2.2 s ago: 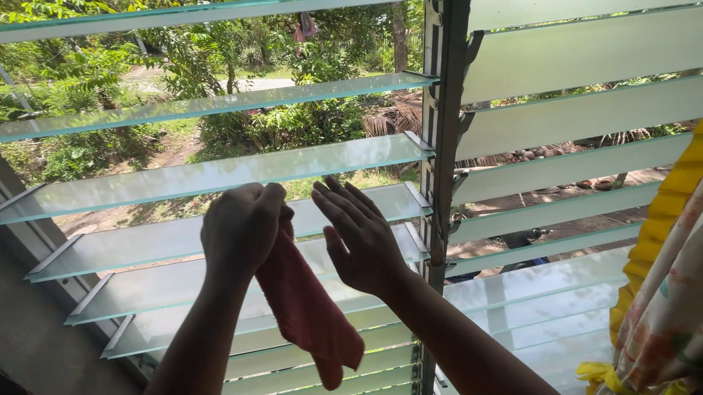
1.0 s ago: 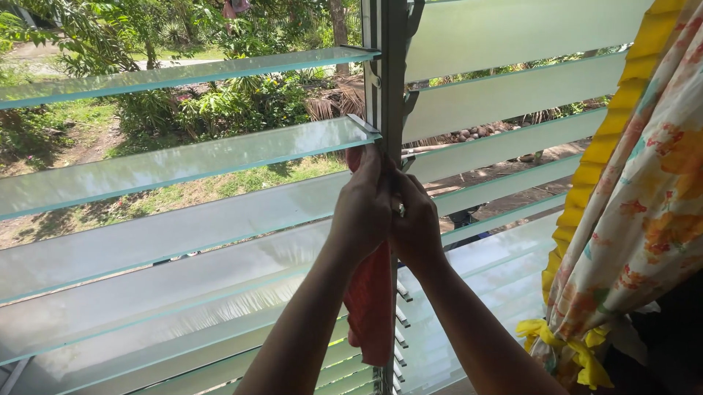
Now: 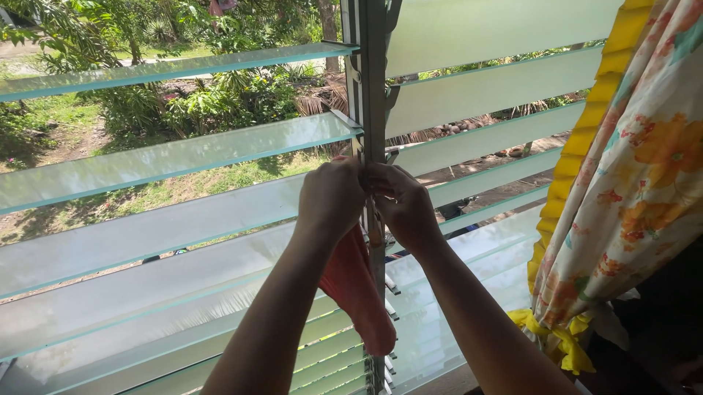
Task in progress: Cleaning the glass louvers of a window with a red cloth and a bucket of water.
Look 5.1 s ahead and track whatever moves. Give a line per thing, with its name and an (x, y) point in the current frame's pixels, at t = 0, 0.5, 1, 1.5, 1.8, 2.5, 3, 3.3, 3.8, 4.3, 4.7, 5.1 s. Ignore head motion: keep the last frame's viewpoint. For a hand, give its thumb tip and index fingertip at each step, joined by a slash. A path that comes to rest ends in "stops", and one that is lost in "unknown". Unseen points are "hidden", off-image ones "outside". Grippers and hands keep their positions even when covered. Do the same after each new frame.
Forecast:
red cloth: (351, 276) (323, 280) (344, 266) (337, 270) (329, 271) (343, 275) (333, 268) (343, 265) (332, 275) (328, 271) (355, 261) (378, 272)
left hand: (358, 176)/(354, 163) (354, 193)/(353, 188) (349, 165)/(341, 165) (353, 180)/(347, 180) (349, 197)/(348, 191) (358, 187)/(348, 179) (347, 180)/(340, 170) (350, 180)/(336, 171) (355, 180)/(340, 170) (344, 179)/(345, 175) (342, 165)/(351, 160) (365, 186)/(371, 161)
right hand: (378, 195)/(365, 169) (358, 202)/(368, 173) (362, 195)/(370, 177) (364, 198)/(370, 184) (367, 201)/(371, 178) (370, 198)/(369, 179) (365, 195)/(370, 181) stops

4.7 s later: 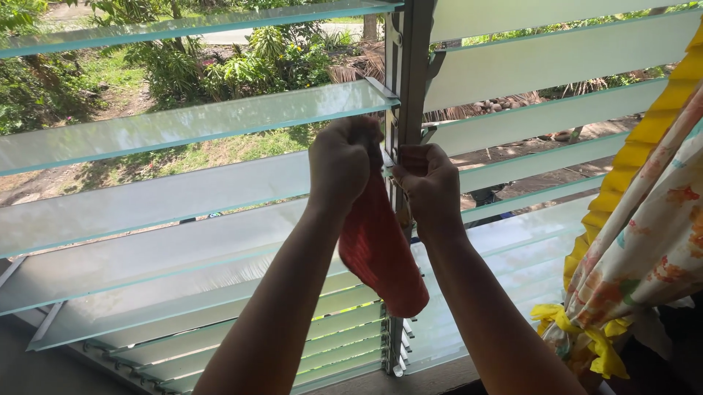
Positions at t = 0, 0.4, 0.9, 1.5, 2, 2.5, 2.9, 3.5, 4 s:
red cloth: (376, 236) (399, 249) (402, 261) (382, 240) (365, 235) (363, 237) (373, 232) (338, 157) (330, 246)
left hand: (370, 135)/(379, 130) (392, 158)/(401, 132) (391, 136)/(397, 123) (384, 125)/(386, 115) (357, 133)/(361, 113) (303, 207)/(294, 207) (381, 253)/(352, 219) (338, 174)/(343, 150) (338, 178)/(349, 152)
right hand: (395, 165)/(400, 151) (391, 163)/(395, 150) (408, 169)/(398, 148) (413, 178)/(397, 144) (372, 222)/(394, 194) (404, 204)/(402, 180) (394, 188)/(382, 177) (372, 176)/(378, 159) (374, 166)/(372, 158)

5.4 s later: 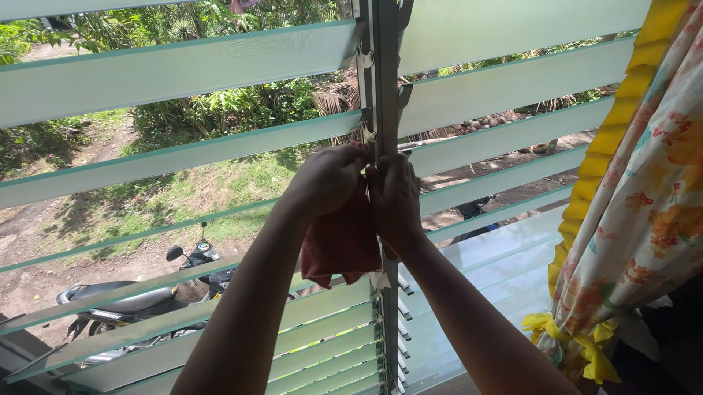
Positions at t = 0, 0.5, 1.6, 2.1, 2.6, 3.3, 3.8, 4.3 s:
red cloth: (341, 233) (345, 224) (342, 217) (327, 222) (346, 221) (307, 224) (289, 232) (320, 228)
frosted glass window louvers: (176, 226) (180, 228) (180, 228) (180, 228) (180, 228) (180, 228) (180, 228) (159, 233)
left hand: (362, 159)/(367, 155) (352, 169)/(349, 172) (357, 169)/(359, 176) (343, 173)/(342, 180) (370, 162)/(362, 172) (318, 170)/(317, 176) (338, 210)/(318, 203) (331, 194)/(329, 189)
right hand: (373, 170)/(382, 167) (373, 168)/(383, 168) (374, 171)/(382, 169) (374, 171)/(382, 170) (374, 172)/(381, 171) (375, 169)/(384, 167) (374, 170)/(382, 168) (357, 184)/(365, 162)

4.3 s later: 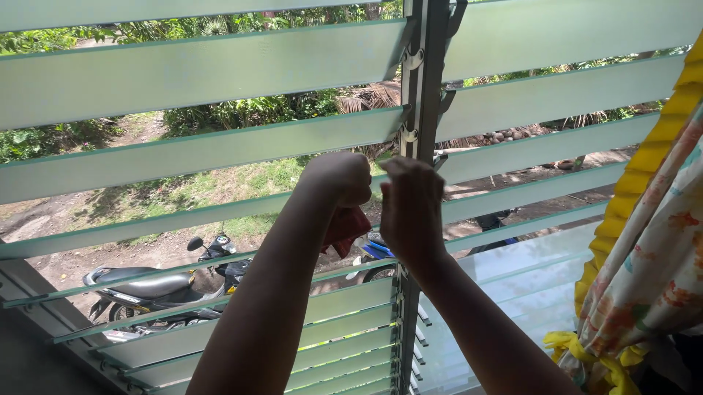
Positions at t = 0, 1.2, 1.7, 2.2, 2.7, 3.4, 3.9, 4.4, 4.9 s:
red cloth: (346, 225) (341, 214) (345, 203) (340, 209) (315, 219) (295, 232) (296, 233) (252, 241) (247, 243)
frosted glass window louvers: (198, 216) (200, 217) (204, 213) (200, 213) (188, 218) (185, 211) (188, 205) (175, 211) (172, 216)
left hand: (360, 192)/(357, 187) (369, 174)/(365, 185) (369, 166)/(364, 181) (378, 159)/(362, 188) (358, 158)/(331, 184) (305, 199)/(308, 194) (307, 194)/(303, 190) (271, 200)/(272, 196) (266, 210)/(269, 203)
right hand: (389, 182)/(400, 161) (388, 183)/(378, 177) (363, 187)/(380, 183) (373, 184)/(378, 179) (387, 175)/(371, 175) (324, 188)/(321, 172) (322, 185)/(319, 155) (316, 182)/(325, 182) (318, 185)/(327, 184)

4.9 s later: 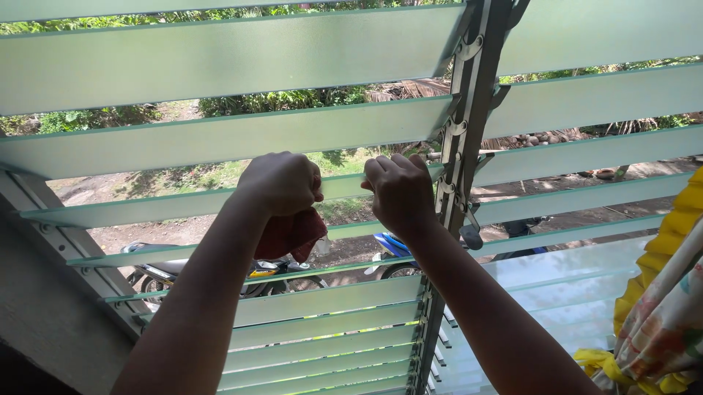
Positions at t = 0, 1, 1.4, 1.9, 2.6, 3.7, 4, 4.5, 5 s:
red cloth: (291, 233) (259, 235) (263, 237) (241, 239) (191, 243) (237, 246) (221, 246) (199, 247) (286, 239)
frosted glass window louvers: (225, 202) (295, 189) (294, 189) (277, 188) (243, 193) (266, 198) (254, 191) (251, 196) (218, 200)
left hand: (311, 201)/(314, 195) (285, 200)/(275, 193) (286, 196)/(281, 188) (254, 194)/(268, 189) (216, 196)/(225, 189) (243, 196)/(246, 193) (237, 191)/(244, 191) (210, 195)/(223, 189) (294, 193)/(296, 187)
right hand: (364, 179)/(373, 180) (363, 177)/(372, 180) (365, 175)/(373, 177) (366, 174)/(375, 176) (336, 181)/(347, 179) stops

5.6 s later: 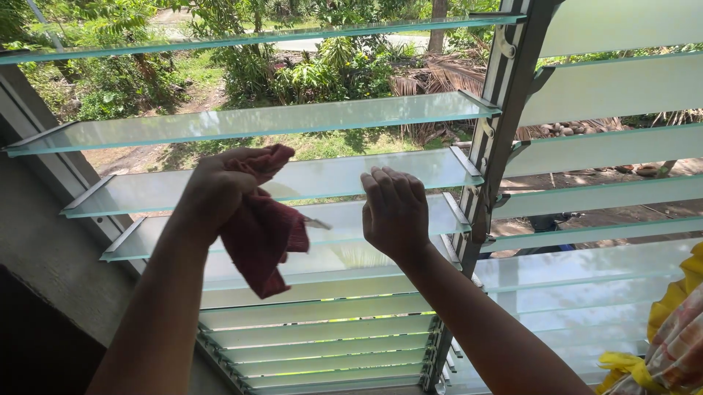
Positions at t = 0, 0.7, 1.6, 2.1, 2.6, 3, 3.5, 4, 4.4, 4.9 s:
red cloth: (261, 225) (282, 223) (320, 236) (251, 237) (225, 247) (200, 246) (208, 238) (193, 241) (160, 262) (128, 271)
frosted glass window louvers: (299, 179) (320, 177) (254, 200) stops
left hand: (255, 188)/(275, 156) (292, 171)/(292, 167) (338, 182)/(342, 164) (248, 188)/(255, 170) (220, 191)/(228, 175) (187, 196)/(197, 181) (172, 184)/(179, 180) (142, 195)/(135, 196) (118, 228)/(122, 236) (63, 239)/(72, 246)
right hand: (372, 194)/(366, 174) (381, 202)/(372, 177) (323, 171)/(312, 162) (280, 177)/(281, 161) (235, 193)/(243, 189) (213, 192)/(234, 191) (196, 182)/(213, 176) (188, 180)/(210, 176) (191, 186)/(211, 177) (143, 281)/(148, 240)

